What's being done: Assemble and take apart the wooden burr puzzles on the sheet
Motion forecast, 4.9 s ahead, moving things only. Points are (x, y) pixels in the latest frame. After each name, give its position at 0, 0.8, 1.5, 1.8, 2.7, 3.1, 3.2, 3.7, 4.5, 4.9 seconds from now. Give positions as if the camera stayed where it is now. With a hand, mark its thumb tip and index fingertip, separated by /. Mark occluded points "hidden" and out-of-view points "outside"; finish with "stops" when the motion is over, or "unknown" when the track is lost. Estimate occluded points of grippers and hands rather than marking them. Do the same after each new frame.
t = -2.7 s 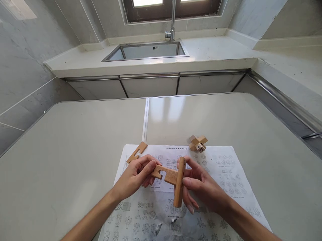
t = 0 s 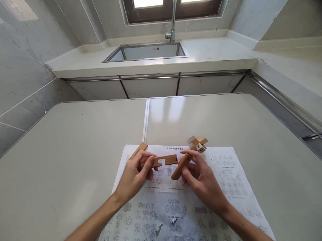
brown wooden piece with oval slot: (181, 166) (175, 171) (172, 173) (171, 174) (164, 165) (161, 162) (157, 161) (146, 158) (140, 161) (137, 162)
brown wooden piece with narrow notch: (164, 161) (167, 162) (167, 164) (167, 164) (175, 162) hidden hidden hidden hidden (130, 159)
brown C-shaped wooden piece: (140, 149) (140, 149) (140, 149) (140, 149) (140, 149) (140, 149) (140, 149) (132, 151) (120, 159) (125, 152)
left hand: (155, 157)/(156, 161) (159, 165)/(159, 163) (161, 170)/(163, 166) (161, 169)/(163, 166) (173, 183)/(181, 165) (157, 170)/(165, 154) (153, 170)/(160, 153) (143, 167)/(147, 149) (146, 175)/(149, 156) (184, 183)/(184, 180)
right hand: (180, 164)/(179, 155) (178, 166)/(174, 159) (177, 167)/(176, 159) (177, 166)/(175, 158) (180, 169)/(172, 161) (180, 170)/(174, 160) (180, 170)/(174, 160) (179, 172)/(173, 163) (176, 166)/(173, 169) (192, 147)/(183, 156)

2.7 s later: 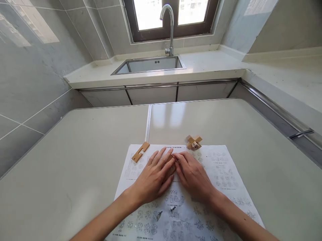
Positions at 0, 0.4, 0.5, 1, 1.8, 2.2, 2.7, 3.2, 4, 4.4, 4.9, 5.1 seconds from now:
brown wooden piece with oval slot: (165, 161) (162, 160) (158, 160) (148, 157) (141, 156) (137, 155) stops
brown wooden piece with narrow notch: (174, 158) hidden hidden hidden hidden (135, 155) stops
brown C-shaped wooden piece: (141, 152) (141, 152) (141, 152) (136, 149) (127, 154) (131, 150) stops
pale wooden cross burr puzzle: (194, 143) (194, 143) (194, 143) (194, 143) (194, 143) (194, 143) (189, 141) (177, 157) (173, 168) stops
left hand: (172, 175)/(179, 159) (158, 165)/(165, 150) (155, 165)/(161, 150) (146, 162)/(149, 147) (149, 167)/(151, 150) (179, 170)/(180, 169) (172, 158)/(175, 161) (166, 158)/(178, 149) (172, 182)/(178, 162) (171, 183)/(175, 161) (179, 182)/(170, 159) (179, 183)/(171, 159)
right hand: (178, 163)/(171, 157) (178, 164)/(173, 155) (178, 164)/(173, 156) (177, 166)/(172, 158) (174, 159)/(172, 163) (188, 143)/(180, 152) (189, 143)/(185, 150) (181, 161)/(184, 180) (175, 177)/(181, 193) (172, 175)/(179, 192) (173, 169)/(171, 177) (174, 168)/(170, 177)

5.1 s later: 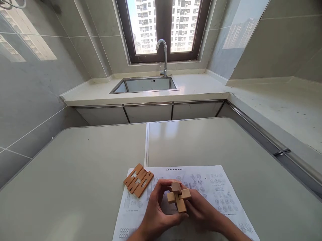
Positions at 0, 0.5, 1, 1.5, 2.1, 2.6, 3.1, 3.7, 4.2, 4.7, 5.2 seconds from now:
pale wooden cross burr puzzle: (179, 196) (178, 193) (175, 189) hidden hidden hidden hidden hidden hidden hidden hidden
pale notched wooden block: hidden hidden hidden (178, 183) (183, 173) (178, 183) (178, 183) (177, 185) (177, 188) (177, 191) (179, 193)
pale notched wooden block: hidden hidden hidden (188, 203) (194, 185) (187, 193) (187, 194) (186, 186) (185, 178) (186, 190) (186, 193)
left hand: (188, 216)/(177, 188) (184, 209)/(176, 185) (181, 205)/(176, 183) (176, 197)/(175, 179) (175, 196)/(173, 175) (170, 191)/(170, 176) (171, 191)/(174, 176) (174, 192)/(179, 181) (177, 197)/(178, 185) (176, 195)/(177, 185) (178, 200)/(180, 186)
right hand: (180, 197)/(176, 206) (176, 206)/(175, 201) (179, 193)/(181, 202) (185, 193)/(185, 207) (183, 180)/(193, 191) (180, 190)/(188, 199) (180, 192)/(188, 199) (178, 192)/(188, 200) (184, 174)/(185, 185) (185, 176)/(187, 187) (183, 178)/(185, 187)

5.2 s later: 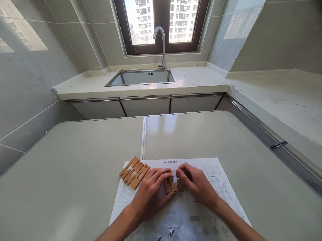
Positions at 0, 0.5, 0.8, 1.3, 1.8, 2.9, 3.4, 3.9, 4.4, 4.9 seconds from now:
brown C-shaped wooden piece: (129, 167) (129, 167) (129, 167) (129, 167) (129, 167) (123, 162) (122, 167) stops
pale notched wooden block: (168, 185) (170, 189) (170, 188) (170, 189) (170, 190) (140, 175) stops
pale notched wooden block: (174, 185) (175, 187) (175, 188) (176, 188) (175, 188) (146, 174) stops
pale notched wooden block: (180, 184) (181, 188) (181, 188) (181, 189) (181, 188) (151, 172) stops
left hand: (172, 191)/(174, 178) (173, 194)/(177, 179) (173, 195)/(177, 180) (174, 195)/(178, 180) (174, 196)/(178, 178) (152, 180)/(156, 168) (116, 149)/(115, 153) (119, 153)/(109, 164) (120, 154)/(112, 163) (121, 154)/(113, 163)
right hand: (177, 170)/(179, 178) (176, 172)/(180, 180) (176, 173)/(180, 179) (176, 172)/(181, 179) (177, 172)/(178, 177) (175, 177)/(173, 177) (176, 178)/(174, 181) stops

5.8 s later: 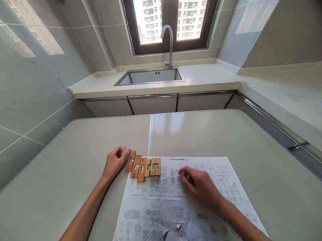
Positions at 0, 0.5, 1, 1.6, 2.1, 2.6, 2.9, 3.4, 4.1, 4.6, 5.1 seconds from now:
brown wooden piece with oval slot: (142, 170) (142, 170) (142, 170) (142, 170) (142, 170) (143, 170) (142, 170) (140, 177) (141, 198) (166, 212) (194, 196)
brown wooden piece with narrow notch: (136, 167) (136, 167) (136, 167) (136, 167) (135, 169) (136, 172) (136, 173) (134, 180) (134, 203) (159, 218) (188, 201)
brown C-shaped wooden piece: (131, 161) (131, 161) (130, 162) (130, 162) (130, 165) (130, 170) (130, 171) (128, 180) (123, 202) (148, 219) (160, 203)
left hand: (129, 150)/(121, 158) (131, 152)/(124, 160) (132, 152)/(125, 160) (131, 153)/(126, 158) (140, 187)/(140, 154) (141, 182)/(142, 156) (140, 184)/(142, 157) (139, 188)/(139, 163) (139, 210)/(138, 180) (165, 229)/(165, 189) (194, 210)/(192, 178)
right hand: (182, 175)/(180, 179) (182, 174)/(180, 178) (182, 175)/(180, 179) (181, 175)/(180, 179) (181, 175)/(180, 179) (182, 176)/(180, 180) (182, 175)/(180, 180) (182, 175)/(180, 180) (184, 176)/(180, 180) (183, 176)/(180, 179) (186, 170)/(184, 173)

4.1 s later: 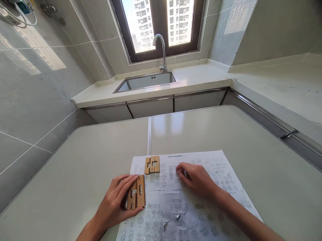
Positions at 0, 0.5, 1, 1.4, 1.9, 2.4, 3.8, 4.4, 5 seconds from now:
brown wooden piece with oval slot: (141, 191) (162, 201) (187, 186) (193, 174) (193, 175) (186, 168) (192, 168) (193, 168) (189, 159)
brown wooden piece with narrow notch: (133, 194) (154, 204) (180, 189) (185, 174) (184, 174) (183, 178) (184, 184) (184, 184) (181, 177)
brown C-shaped wooden piece: (126, 197) (148, 210) (159, 197) (167, 187) (176, 175) (168, 167) stops
left hand: (141, 205)/(138, 177) (165, 220)/(162, 182) (191, 202)/(187, 171) (197, 189)/(189, 160) (179, 190)/(176, 164) (184, 192)/(182, 163) (183, 188)/(178, 178) (183, 190)/(177, 179) (180, 177)/(175, 179)
right hand: (181, 171)/(178, 175) (180, 171)/(178, 174) (182, 165)/(181, 168) (188, 158)/(188, 160) (186, 160)/(188, 161) (184, 166)/(183, 161) (189, 163)/(187, 162) (191, 162)/(187, 162) (192, 149)/(189, 148)

